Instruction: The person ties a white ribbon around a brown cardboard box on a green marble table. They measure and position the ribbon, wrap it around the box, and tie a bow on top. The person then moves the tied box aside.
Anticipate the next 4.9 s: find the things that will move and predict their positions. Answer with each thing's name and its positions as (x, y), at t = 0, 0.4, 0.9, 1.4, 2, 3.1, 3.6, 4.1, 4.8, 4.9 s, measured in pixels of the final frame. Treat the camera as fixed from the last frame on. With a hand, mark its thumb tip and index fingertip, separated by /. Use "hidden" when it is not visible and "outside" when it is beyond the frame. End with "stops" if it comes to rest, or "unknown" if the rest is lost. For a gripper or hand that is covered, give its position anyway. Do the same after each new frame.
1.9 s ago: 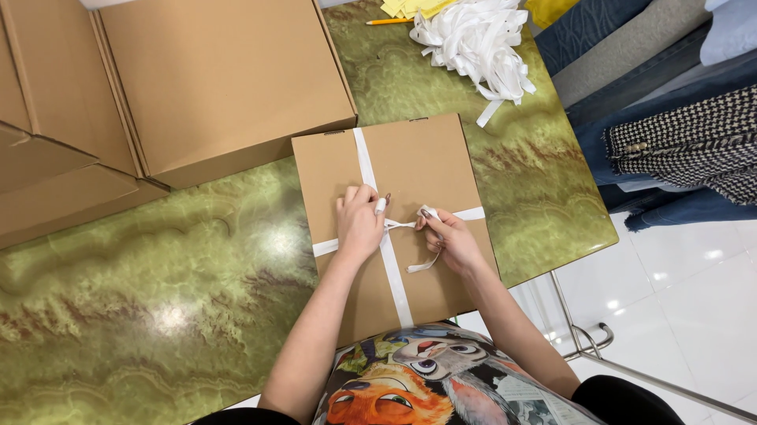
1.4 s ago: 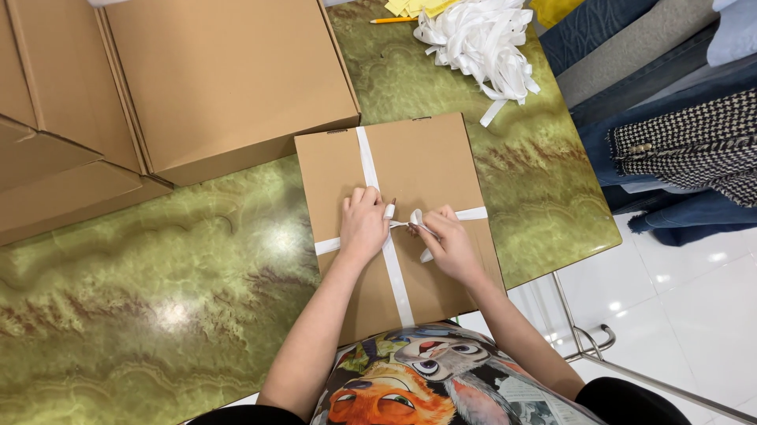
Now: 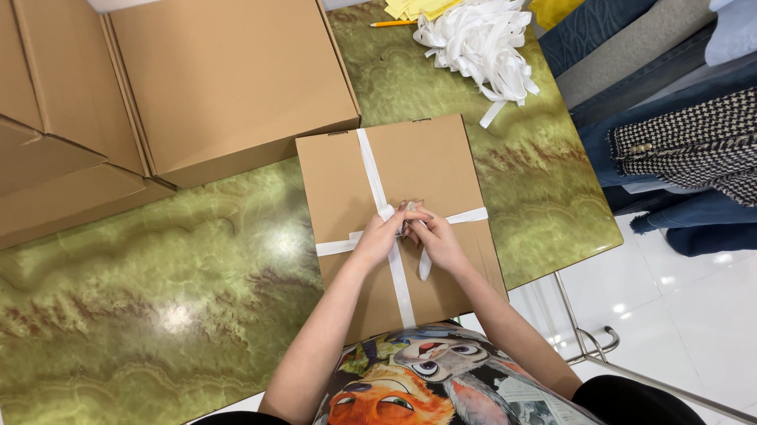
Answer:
left hand: (408, 200)/(427, 218) (396, 198)/(423, 199) (415, 207)/(425, 229) (409, 214)/(402, 218) (393, 221)/(395, 224) (402, 230)/(394, 230) (399, 223)/(401, 217) (403, 231)/(402, 233) stops
right hand: (413, 220)/(403, 225) (409, 217)/(404, 228) (412, 214)/(406, 226) (404, 228)/(400, 224) (409, 227)/(413, 214) (417, 210)/(415, 216) (413, 208)/(413, 215) (408, 209)/(406, 211) (412, 206)/(412, 202) (421, 199)/(422, 195)

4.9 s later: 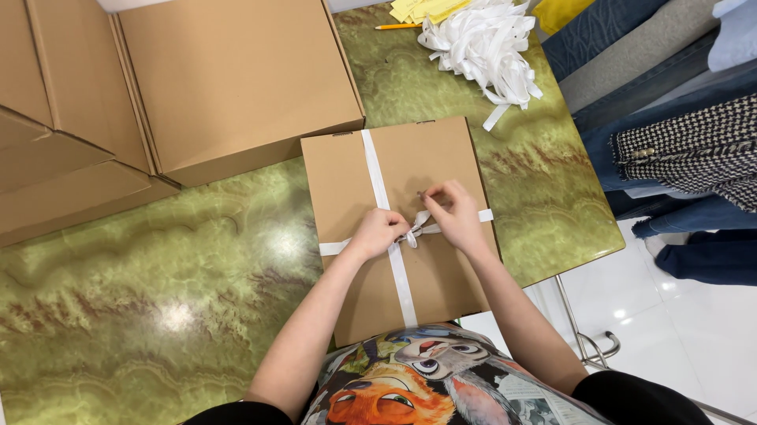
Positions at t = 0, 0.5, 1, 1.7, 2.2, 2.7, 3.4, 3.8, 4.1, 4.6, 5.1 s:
flat brown cardboard box with ribbon: (402, 228) (402, 228) (402, 228) (402, 228) (402, 228) (402, 228) (405, 227) (419, 229) (442, 226) (439, 222) (426, 222)
white ribbon: (410, 233) (408, 233) (407, 233) (405, 232) (406, 232) (408, 235) (406, 231) (417, 235) (435, 228) (431, 221) (416, 221)
left hand: (407, 229)/(408, 236) (409, 222)/(405, 235) (405, 217)/(405, 232) (405, 217)/(404, 233) (384, 211)/(381, 225) (382, 214)/(375, 229) (332, 232)/(309, 226) (363, 226)/(337, 217) (392, 186)/(366, 182) (369, 213)/(334, 194) (362, 243)/(314, 241)
right hand: (425, 199)/(426, 195) (408, 246)/(417, 242) (424, 247)/(428, 249) (413, 246)/(416, 248) (435, 250)/(436, 258) (447, 255)/(450, 262) (478, 226)/(496, 212) (478, 248)/(496, 245) (486, 271)/(507, 276) (543, 205)/(546, 199) (504, 191)/(519, 182)

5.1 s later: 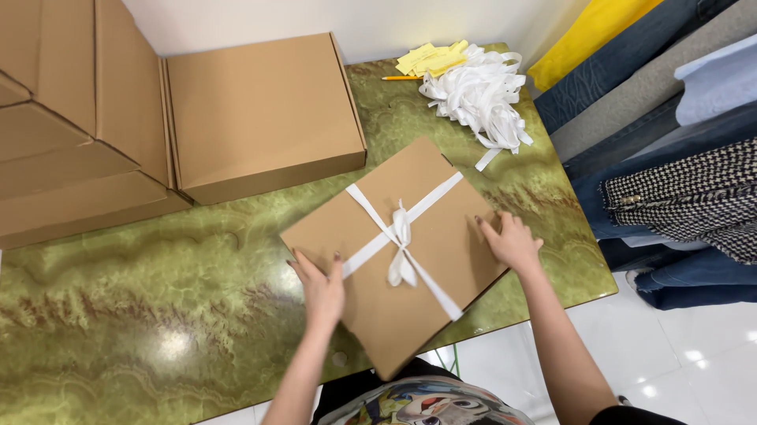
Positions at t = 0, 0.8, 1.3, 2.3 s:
flat brown cardboard box with ribbon: (409, 248) (361, 253) (357, 246) (357, 246)
white ribbon: (402, 248) (360, 248) (355, 236) (355, 236)
left hand: (340, 256)/(298, 252) (334, 195)/(309, 171) (385, 159)/(370, 140) (385, 146)/(372, 131)
right hand: (481, 221)/(498, 215) (442, 238)/(456, 241) (462, 81)/(464, 76) (458, 30)/(450, 26)

